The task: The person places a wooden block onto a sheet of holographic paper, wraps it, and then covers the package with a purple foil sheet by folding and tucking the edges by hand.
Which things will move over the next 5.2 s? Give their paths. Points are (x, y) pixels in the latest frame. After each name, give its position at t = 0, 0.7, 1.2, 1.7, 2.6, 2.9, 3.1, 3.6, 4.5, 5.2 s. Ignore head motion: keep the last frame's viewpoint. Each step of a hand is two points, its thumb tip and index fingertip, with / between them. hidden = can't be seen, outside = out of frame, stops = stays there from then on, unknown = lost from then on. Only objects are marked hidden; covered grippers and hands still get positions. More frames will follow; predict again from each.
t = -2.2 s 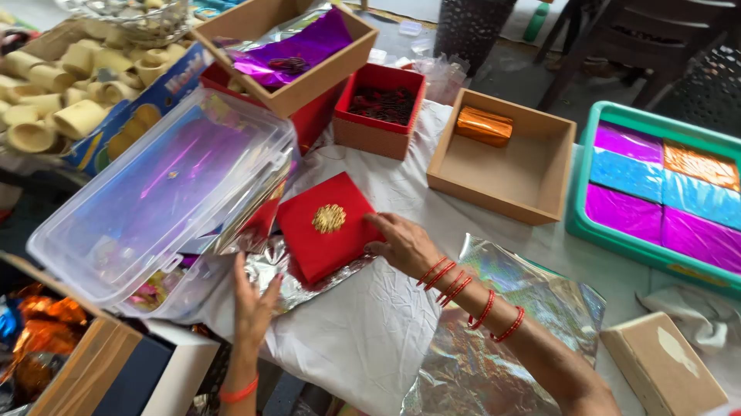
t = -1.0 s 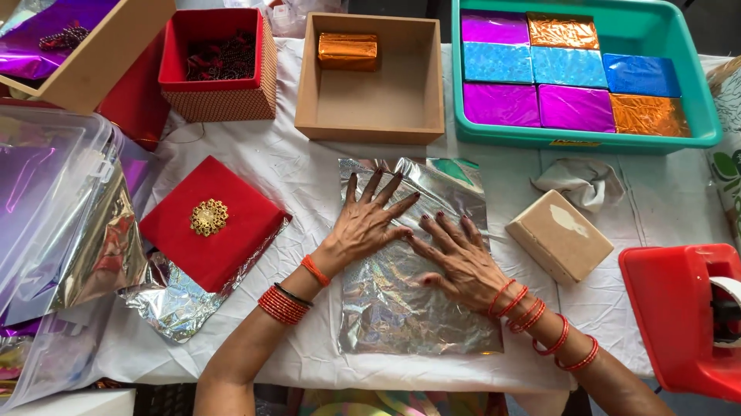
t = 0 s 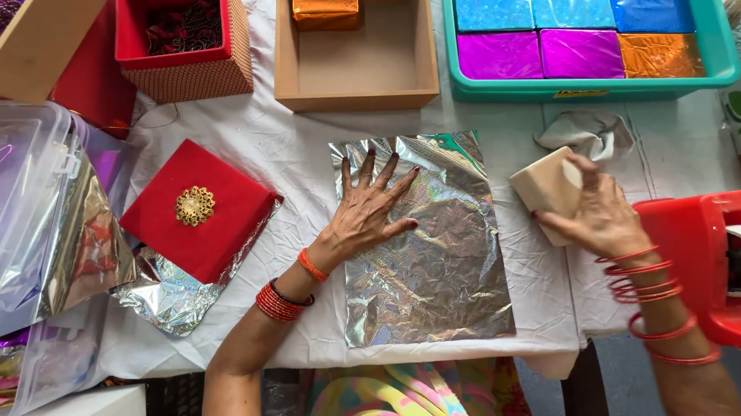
wooden block: (553, 194) (435, 244) (387, 242) (412, 219) (401, 220) (403, 226) stops
purple and holographic silver foil sheet: (421, 243) (424, 248) (416, 243) (416, 243) (417, 232) (413, 235) (413, 234) (414, 229) (409, 211) (417, 217)
left hand: (418, 224)/(418, 170) (407, 195)/(412, 154) (356, 158)/(361, 125) (363, 168)/(370, 131) (354, 158)/(334, 127) (357, 159)/(330, 123) (379, 191)/(370, 154) (379, 346)/(384, 309) (349, 271)/(351, 274) (345, 218)/(345, 218)
right hand: (544, 220)/(574, 153) (462, 247)/(485, 227) (435, 269)/(358, 205) (427, 258)/(408, 180) (409, 270)/(398, 197) (482, 326)/(479, 286) (486, 334)/(481, 313) (499, 286)/(496, 279) (505, 274)/(501, 269) (490, 239)/(480, 234)

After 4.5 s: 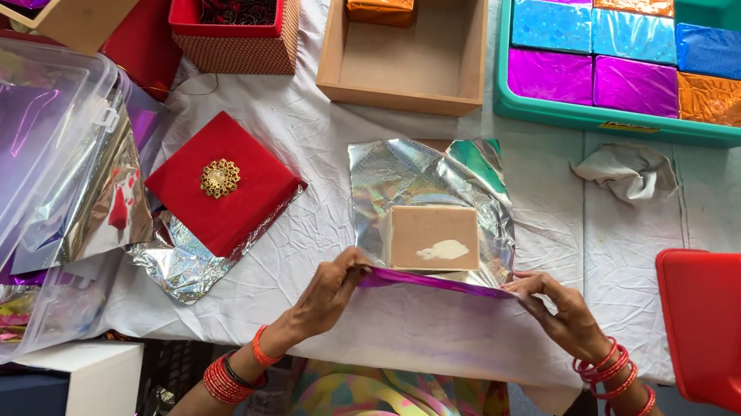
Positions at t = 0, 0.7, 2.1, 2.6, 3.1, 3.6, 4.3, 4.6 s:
left hand: (364, 268)/(365, 271) (369, 215)/(368, 216) (351, 248)/(363, 221) (350, 228)/(356, 237) (356, 215)/(349, 228) (410, 269)/(422, 252) (410, 238)/(422, 205) (406, 232)/(421, 202)
right hand: (520, 299)/(517, 293) (509, 261)/(499, 255) (512, 266)/(507, 254) (520, 266)/(509, 265) (516, 247)/(504, 241) (516, 255)/(523, 240) (436, 278)/(439, 227) (447, 261)/(447, 217)

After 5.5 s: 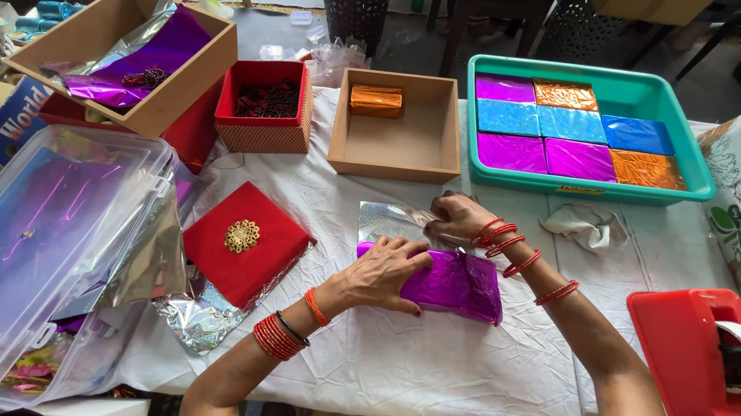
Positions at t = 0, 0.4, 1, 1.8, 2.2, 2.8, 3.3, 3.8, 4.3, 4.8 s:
purple and holographic silver foil sheet: (433, 266) (433, 244) (435, 243) (439, 253) (436, 250) (436, 253) (438, 255) stops
left hand: (417, 315)/(430, 261) (419, 289)/(437, 233) (436, 279)/(437, 233) (431, 299)/(437, 240) (433, 267)/(432, 236) (431, 256)/(416, 218) (431, 246)/(427, 234) (427, 246)/(435, 238) (436, 255)/(434, 250) (440, 264)/(447, 246)
right hand: (429, 228)/(441, 218) (433, 198)/(437, 189) (428, 196)/(432, 188) (427, 194)/(434, 185) (432, 195)/(436, 188) (444, 209)/(443, 205) (446, 261)/(442, 250) (425, 315)/(425, 278) stops

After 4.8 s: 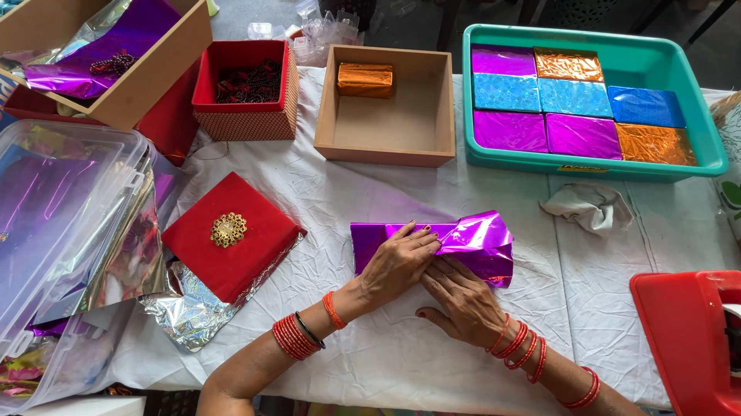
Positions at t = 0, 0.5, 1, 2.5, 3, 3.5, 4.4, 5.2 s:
left hand: (433, 258)/(440, 239) (436, 247)/(433, 248) (439, 242)/(428, 241) (421, 260)/(433, 235) (410, 262)/(431, 228) (421, 257)/(433, 230) (436, 282)/(433, 240) (436, 287)/(440, 259)
right hand: (418, 310)/(420, 270) (409, 318)/(412, 274) (412, 320)/(408, 273) (412, 311)/(412, 276) (429, 285)/(422, 260) (447, 271)/(440, 263) (506, 230)/(513, 192) (516, 266)/(504, 258)

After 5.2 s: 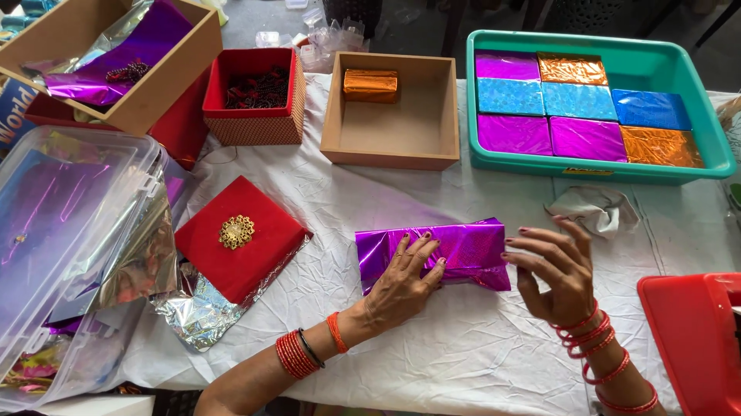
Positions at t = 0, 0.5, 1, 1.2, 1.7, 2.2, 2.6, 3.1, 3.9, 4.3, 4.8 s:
left hand: (440, 286)/(444, 259) (422, 286)/(428, 272) (367, 266)/(356, 248) (426, 274)/(418, 213) (431, 282)/(421, 238) (430, 279)/(425, 236) (420, 284)/(429, 242) (426, 276)/(428, 241) (418, 273)/(428, 237) (425, 277)/(426, 244) (419, 263)/(429, 236)
right hand: (518, 263)/(506, 255) (442, 282)/(432, 250) (441, 285)/(432, 253) (443, 283)/(433, 252) (442, 282)/(435, 248) (440, 284)/(435, 254) (444, 280)/(432, 261) (435, 286)/(433, 260) (436, 286)/(435, 262) (436, 295)/(435, 280) (430, 290)/(434, 256)

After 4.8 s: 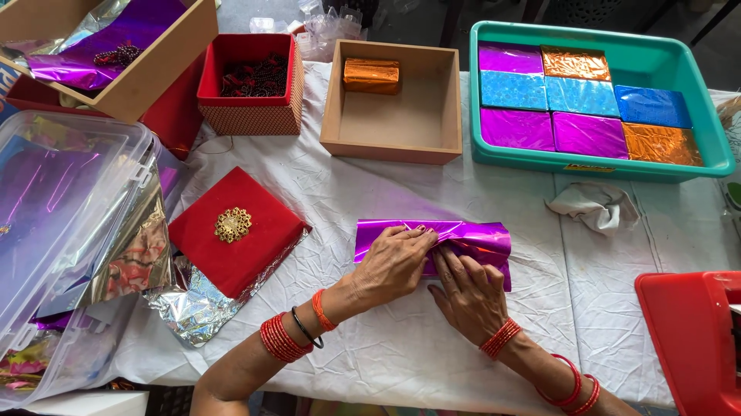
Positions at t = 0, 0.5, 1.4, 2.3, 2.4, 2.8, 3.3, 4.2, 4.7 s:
purple and holographic silver foil sheet: (433, 251) (433, 251) (437, 250) (441, 249) (441, 250) (442, 249) (442, 246) (434, 246) (436, 231)
left hand: (422, 260)/(434, 233) (425, 248)/(440, 220) (434, 257)/(452, 230) (429, 270)/(431, 213) (438, 274)/(435, 215) (437, 293)/(442, 233) (428, 285)/(433, 257) (410, 291)/(394, 279) (423, 265)/(432, 209)
right hand: (433, 287)/(438, 254) (426, 294)/(430, 266) (431, 289)/(431, 264) (430, 292)/(431, 259) (433, 292)/(442, 264) (480, 255)/(477, 235) (484, 267)/(476, 256) (444, 272)/(435, 247) (442, 256)/(433, 231)

